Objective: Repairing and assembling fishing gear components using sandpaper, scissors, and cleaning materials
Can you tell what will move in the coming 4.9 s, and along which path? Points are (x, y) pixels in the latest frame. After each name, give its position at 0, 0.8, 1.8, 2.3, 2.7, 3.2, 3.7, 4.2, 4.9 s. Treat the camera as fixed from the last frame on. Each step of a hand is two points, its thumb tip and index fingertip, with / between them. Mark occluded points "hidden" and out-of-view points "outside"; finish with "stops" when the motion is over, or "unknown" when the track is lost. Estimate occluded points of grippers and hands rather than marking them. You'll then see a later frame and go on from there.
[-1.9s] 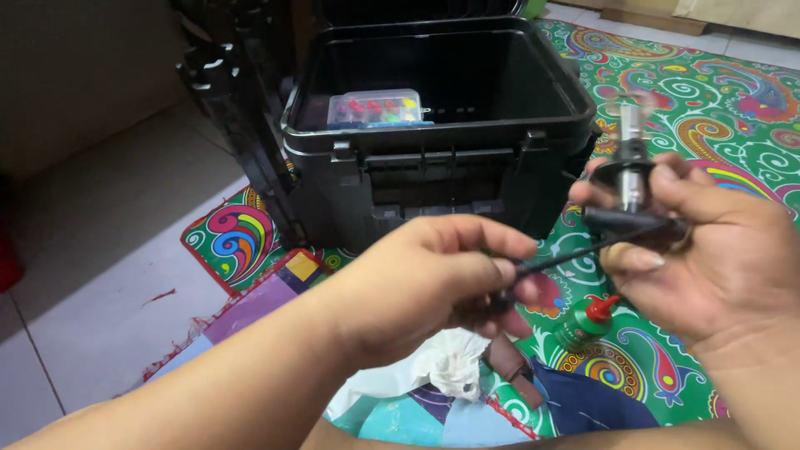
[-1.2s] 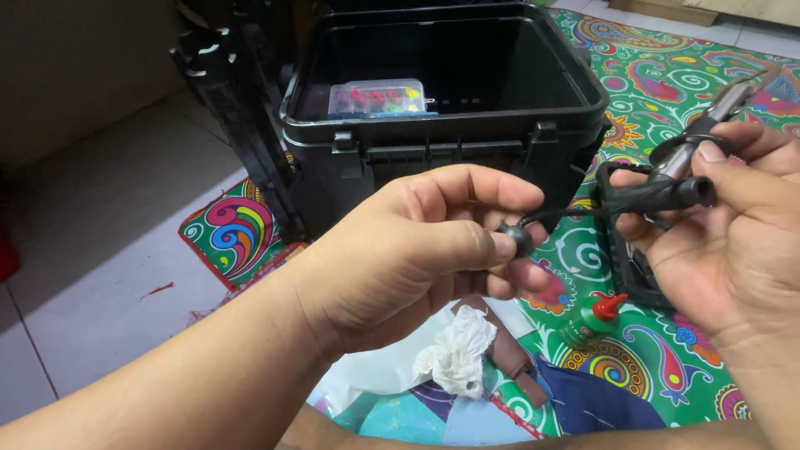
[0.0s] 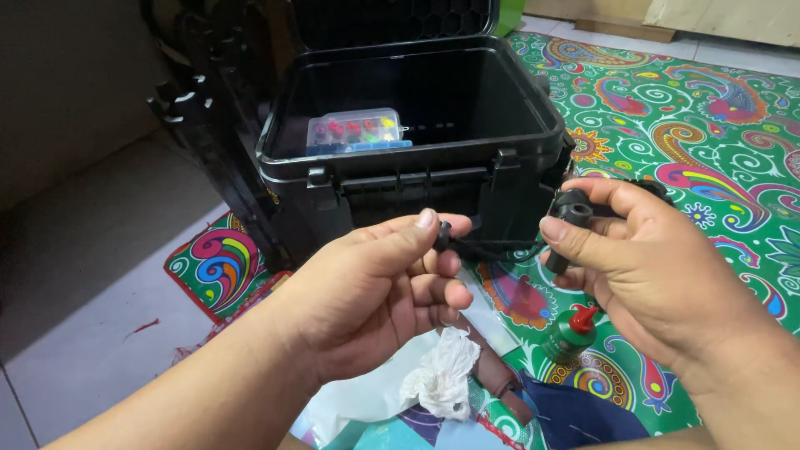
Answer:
fish lip gripper with black T-handle and cord: (572, 222) (570, 216) (749, 184) (695, 158) (592, 202) (575, 207) (623, 205) (592, 226) (508, 239)
small black cord stopper: (442, 235) (435, 210) hidden hidden (525, 322) (558, 295) (594, 266) (618, 250) (520, 283)
left hand: (423, 219)/(460, 226) (428, 213)/(454, 203) (463, 332)/(471, 336) (475, 319)/(488, 327) (522, 272)/(538, 267) (501, 280)/(508, 286) (394, 205)/(417, 215) (456, 270)/(459, 271) (515, 315)/(515, 249)
right hand: (561, 229)/(558, 190) (573, 222)/(564, 182) (747, 187)/(733, 183) (723, 133)/(689, 131) (612, 254)/(611, 166) (547, 306)/(589, 177) (668, 198)/(663, 149) (625, 186)/(633, 163) (545, 240)/(535, 211)

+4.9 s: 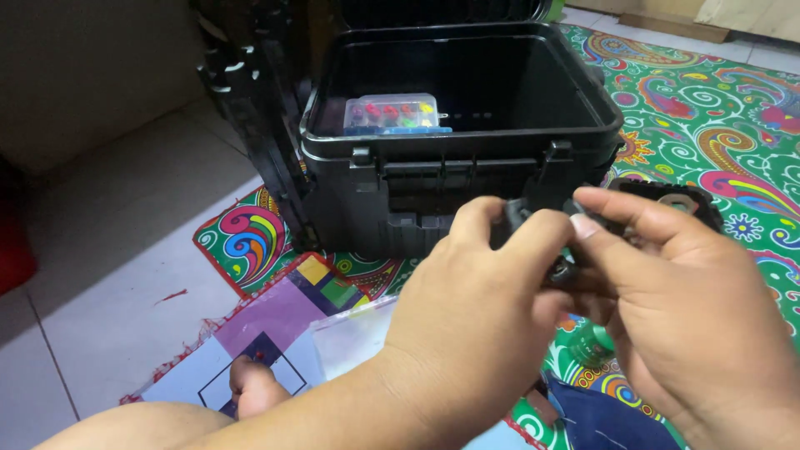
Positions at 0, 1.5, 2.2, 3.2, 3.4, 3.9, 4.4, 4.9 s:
fish lip gripper with black T-handle and cord: (550, 222) hidden hidden (421, 359) (415, 357) (416, 355) (414, 368) (413, 379)
small black cord stopper: (559, 269) (503, 177) (530, 216) (558, 190) (536, 240) (518, 269) (495, 308) (495, 308)
left hand: (553, 300)/(559, 232) (487, 193)/(489, 206) (501, 228)/(495, 237) (474, 211)/(479, 239) (468, 210)/(480, 233) (466, 205)/(477, 238) (475, 221)/(483, 239) (483, 228)/(490, 240)
right hand: (588, 226)/(577, 197) (575, 208)/(548, 154) (534, 244)/(518, 217) (600, 187)/(537, 190) (541, 256)/(531, 238) (531, 271)/(531, 241) (540, 228)/(523, 219) (535, 229)/(514, 229)

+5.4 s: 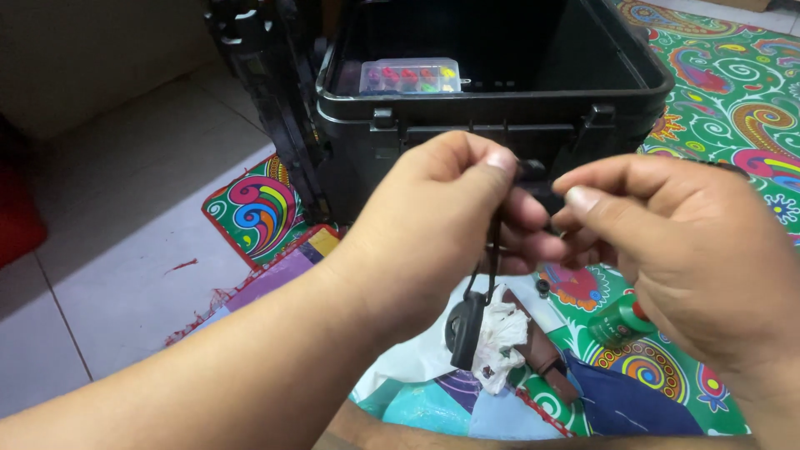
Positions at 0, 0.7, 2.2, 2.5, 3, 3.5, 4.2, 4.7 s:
fish lip gripper with black T-handle and cord: (465, 328) (498, 283) (572, 216) (575, 225) (589, 252) (569, 228) (595, 211) (623, 177)
left hand: (501, 157)/(519, 175) (407, 82)/(443, 94) (479, 174)/(470, 166) (535, 230)/(503, 246) (532, 249)/(518, 277) (526, 202)/(531, 232) (562, 192)/(529, 227) (564, 175)/(559, 216)
right hand: (591, 199)/(560, 193) (495, 266)/(489, 278) (551, 237)/(546, 197) (551, 229)/(550, 220) (590, 194)/(582, 202) (564, 206)/(549, 199) (588, 199)/(573, 162) (584, 192)/(594, 151)

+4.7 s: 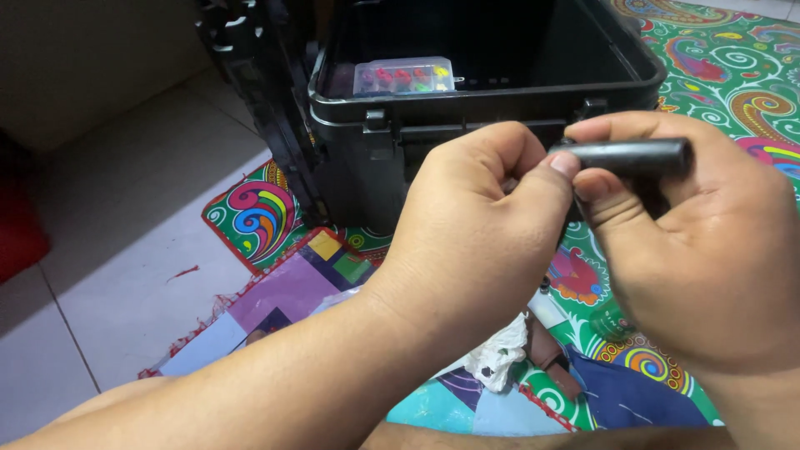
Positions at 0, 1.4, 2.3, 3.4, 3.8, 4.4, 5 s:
fish lip gripper with black T-handle and cord: (619, 169) (597, 147) (696, 147) (676, 158) (615, 208) (527, 296) (508, 340)
left hand: (558, 168)/(555, 209) (535, 183)/(542, 171) (574, 249)/(569, 223) (522, 194)/(551, 218) (517, 196)/(535, 197) (514, 218)/(526, 233) (499, 247)/(513, 273)
right hand: (580, 185)/(590, 143) (583, 194)/(629, 87) (682, 162)/(661, 120) (684, 160)/(653, 130) (626, 203)/(583, 199) (513, 269)/(517, 294) (548, 250)/(534, 270)

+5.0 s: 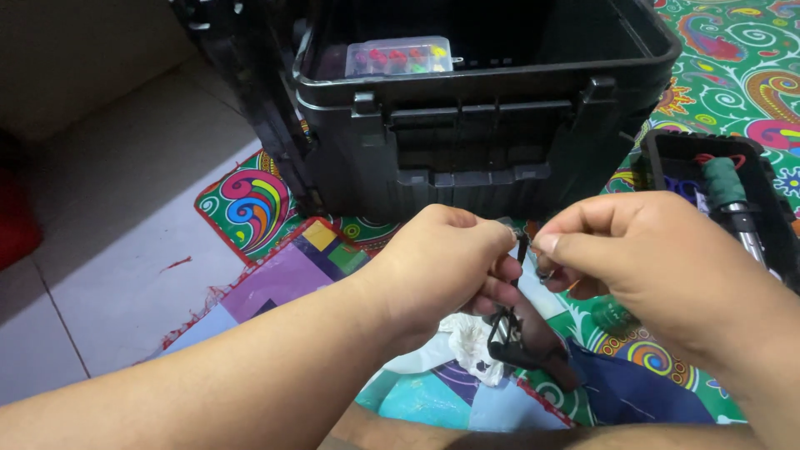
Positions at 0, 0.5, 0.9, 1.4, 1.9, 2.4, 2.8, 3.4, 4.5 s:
fish lip gripper with black T-handle and cord: (510, 340) (511, 341) (505, 339) (505, 341) (506, 342) (506, 330) (524, 309) (546, 341) (552, 335)
left hand: (500, 243)/(515, 270) (500, 249)/(517, 268) (507, 249)/(515, 269) (505, 250)/(510, 288) (504, 253)/(508, 280) (523, 217)/(534, 254) (527, 203)/(531, 255) (549, 211)/(564, 199) (533, 232)/(540, 222)
right hand: (552, 245)/(537, 266) (539, 254)/(524, 268) (538, 254)/(526, 274) (539, 259)/(524, 273) (542, 255)/(532, 280) (590, 224)/(568, 197) (578, 224)/(560, 202) (636, 201)/(624, 170) (664, 182)/(657, 154)

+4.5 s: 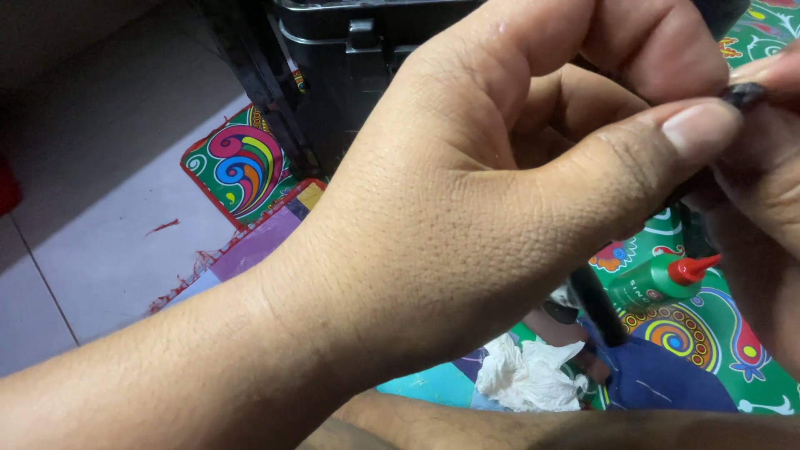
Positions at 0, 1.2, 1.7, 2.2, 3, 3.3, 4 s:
fish lip gripper with black T-handle and cord: (590, 300) (597, 265) (568, 307) (586, 295) (572, 319) (583, 326) (571, 340)
left hand: (592, 167)/(597, 156) (594, 191)/(601, 173) (598, 181)/(607, 161) (593, 192)/(606, 174) (575, 188)/(591, 174) (585, 197)/(599, 182) (566, 187)/(593, 178)
right hand: (743, 117)/(735, 85) (692, 156)/(694, 104) (670, 170)/(670, 132) (674, 161)/(673, 122) (672, 186)/(651, 174) (663, 202)/(619, 188) (624, 193)/(595, 192)

